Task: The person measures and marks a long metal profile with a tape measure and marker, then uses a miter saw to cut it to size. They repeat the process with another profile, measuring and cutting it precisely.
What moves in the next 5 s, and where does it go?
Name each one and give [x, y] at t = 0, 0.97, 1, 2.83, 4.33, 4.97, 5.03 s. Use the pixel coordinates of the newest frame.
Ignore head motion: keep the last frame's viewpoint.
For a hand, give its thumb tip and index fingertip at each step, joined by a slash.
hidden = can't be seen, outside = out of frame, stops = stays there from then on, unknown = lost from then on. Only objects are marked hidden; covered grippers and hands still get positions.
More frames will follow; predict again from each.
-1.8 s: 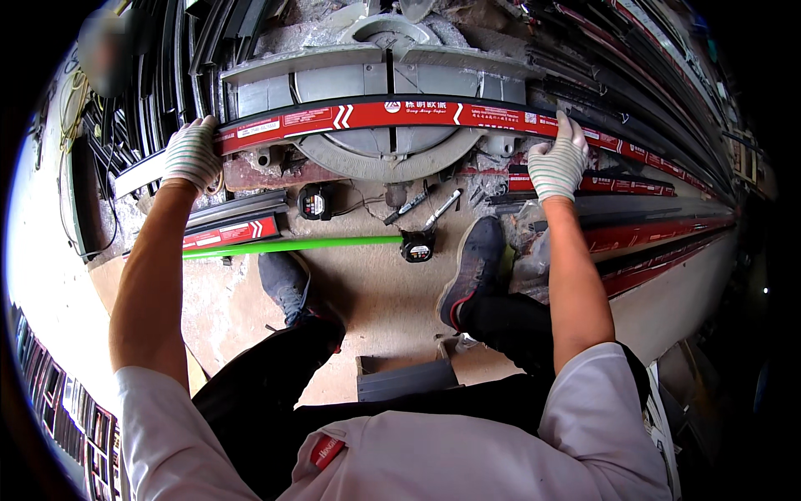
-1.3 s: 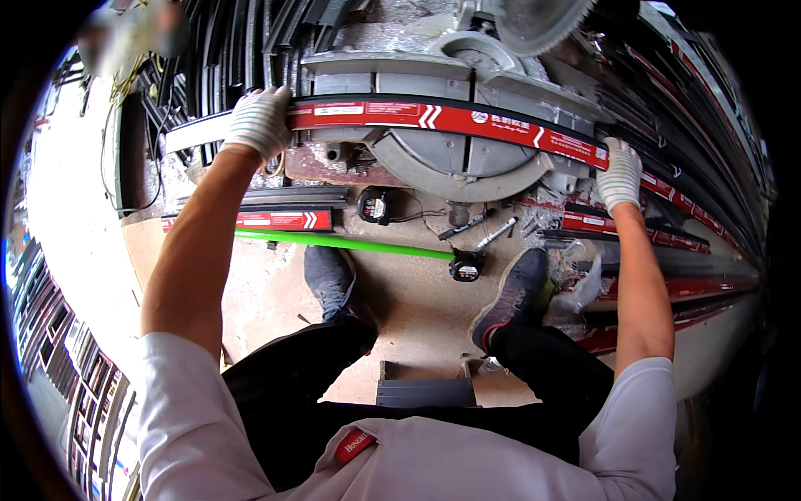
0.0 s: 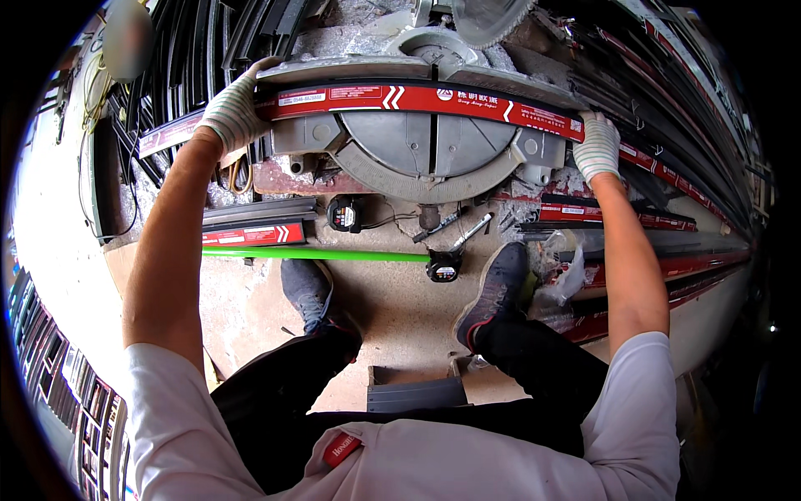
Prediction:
long red and black metal profile: [432, 98] [438, 99] [439, 99] [448, 100] [421, 97] stops
miter saw head with blue handle: [491, 18] [491, 18] [491, 18] [604, 61] [559, 128] stops
left hand: [279, 127]/[284, 61] [263, 111]/[264, 93] [263, 110]/[264, 94] [271, 105]/[275, 94] [262, 109]/[266, 93] stops

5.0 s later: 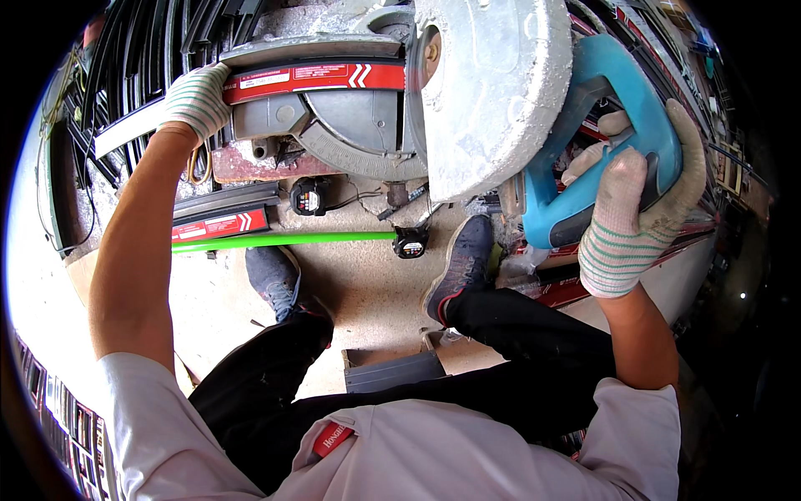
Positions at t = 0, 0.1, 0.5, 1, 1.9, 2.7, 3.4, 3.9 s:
miter saw head with blue handle: [532, 106] [532, 106] [530, 103] [530, 101] [526, 103] [524, 102] [505, 113] [504, 116]
right hand: [630, 166]/[669, 101] [630, 167]/[666, 101] [644, 158]/[665, 95] [622, 157]/[657, 97] [610, 154]/[660, 104] [612, 147]/[669, 110] [580, 163]/[637, 125] [571, 169]/[633, 134]

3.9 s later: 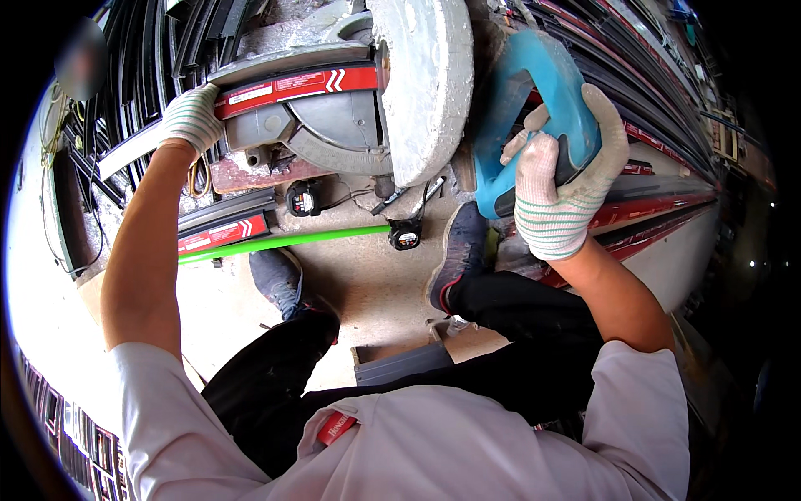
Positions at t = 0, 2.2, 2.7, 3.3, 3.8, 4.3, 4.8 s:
long red and black metal profile: [360, 78] [523, 95] stops
short red and black metal profile piece: hidden [188, 227] [176, 272] [170, 293] [161, 326] [156, 349] [171, 328]
miter saw head with blue handle: [457, 94] hidden hidden outside stops
black tape measure with green blade: [404, 234] [404, 234] [395, 232] [387, 242] [382, 269] [347, 276] [362, 275]
left hand: [212, 112]/[215, 97] [163, 246]/[165, 234] [164, 294]/[166, 285] [170, 318]/[167, 312] [175, 350]/[166, 339] [175, 370]/[165, 357] [182, 351]/[172, 339]

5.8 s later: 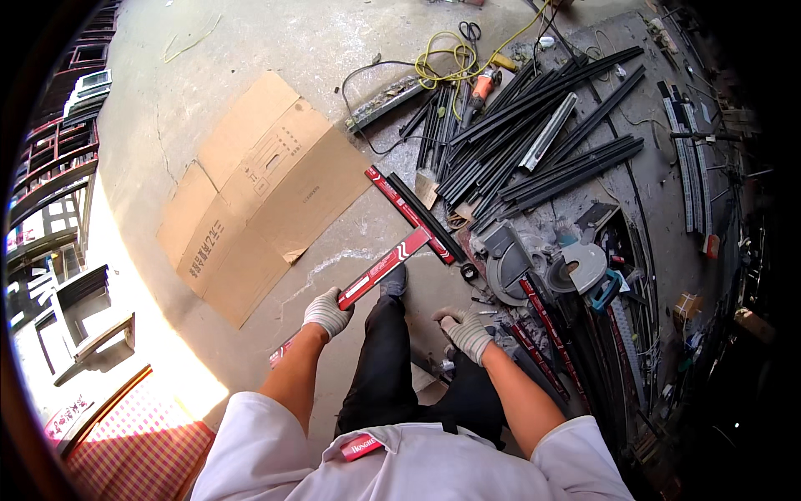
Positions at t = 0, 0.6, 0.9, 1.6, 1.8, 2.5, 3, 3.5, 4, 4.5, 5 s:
short red and black metal profile piece: [354, 291] [277, 198] [243, 151] [163, 66] [179, 33] hidden hidden hidden hidden hidden hidden
black tape measure with green blade: [448, 323] hidden hidden outside outside hidden hidden hidden hidden hidden hidden
left hand: [351, 303]/[342, 299] [256, 312]/[250, 305] [207, 228]/[206, 231] [155, 80]/[152, 89] [167, 45]/[164, 54] unknown

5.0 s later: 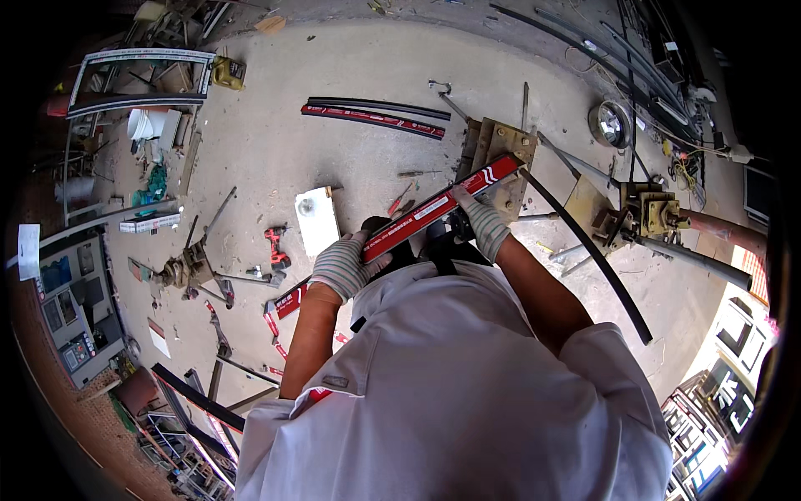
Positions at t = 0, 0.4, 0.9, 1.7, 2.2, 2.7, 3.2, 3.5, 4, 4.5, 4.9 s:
short red and black metal profile piece: [398, 233] [400, 175] [383, 140] [390, 160] [393, 163] [417, 165] [403, 160] [378, 151] [391, 124] [405, 86] [431, 143]
black tape measure with green blade: [458, 225] [447, 206] [403, 184] [394, 196] [398, 190] [398, 190] [398, 190] [398, 187] [401, 185] [414, 164] [423, 170]
left hand: [391, 259]/[369, 241] [378, 180]/[376, 157] [370, 140]/[375, 127] [380, 161]/[377, 157] [377, 162]/[380, 148] [376, 159]/[378, 145] [366, 156]/[366, 142] [362, 151]/[360, 138] [375, 137]/[373, 125] [408, 114]/[404, 110] [422, 161]/[426, 159]
right hand: [459, 187]/[454, 198] [459, 183]/[447, 198] [405, 179]/[401, 181] [387, 195]/[403, 194] [393, 199]/[404, 200] [383, 208]/[389, 212] [383, 213]/[390, 216] [387, 196]/[402, 195] [394, 183]/[402, 187] [421, 161]/[423, 154] [419, 165]/[437, 158]

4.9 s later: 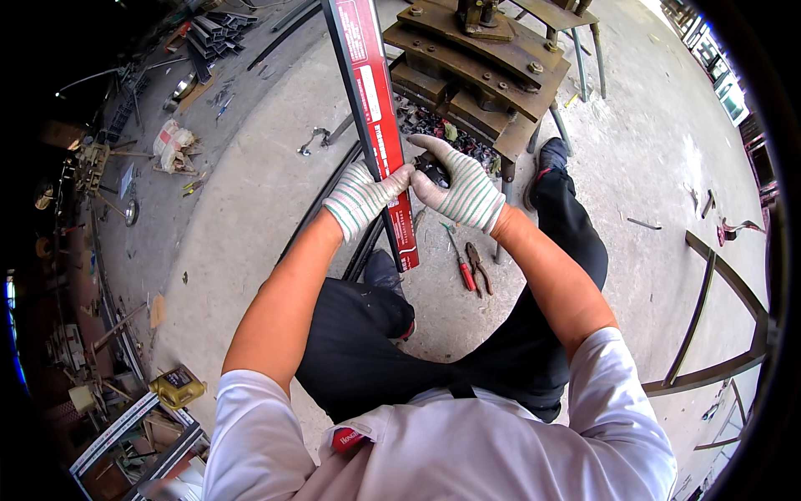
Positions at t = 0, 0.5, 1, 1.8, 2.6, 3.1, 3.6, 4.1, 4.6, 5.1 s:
short red and black metal profile piece: [379, 138] [366, 126] [334, 104] [362, 92] [288, 138] [294, 140] [293, 142] [283, 142] stops
black tape measure with green blade: [432, 169] [471, 194] [446, 204] [407, 169] [443, 218] [453, 219] stops
left hand: [410, 168]/[407, 167] [396, 144]/[392, 142] [343, 113]/[364, 129] [352, 116]/[397, 124] [223, 121]/[296, 113] [229, 114]/[274, 114] [222, 112]/[255, 115] [217, 114]/[239, 120] [216, 118]/[237, 122] [209, 121]/[235, 122]
right hand: [416, 179]/[414, 140] [462, 195]/[456, 180] [432, 192]/[426, 203] [387, 132]/[382, 135] [432, 214]/[433, 214] [444, 210]/[444, 208] [450, 208]/[453, 203] [451, 204]/[455, 199] stops

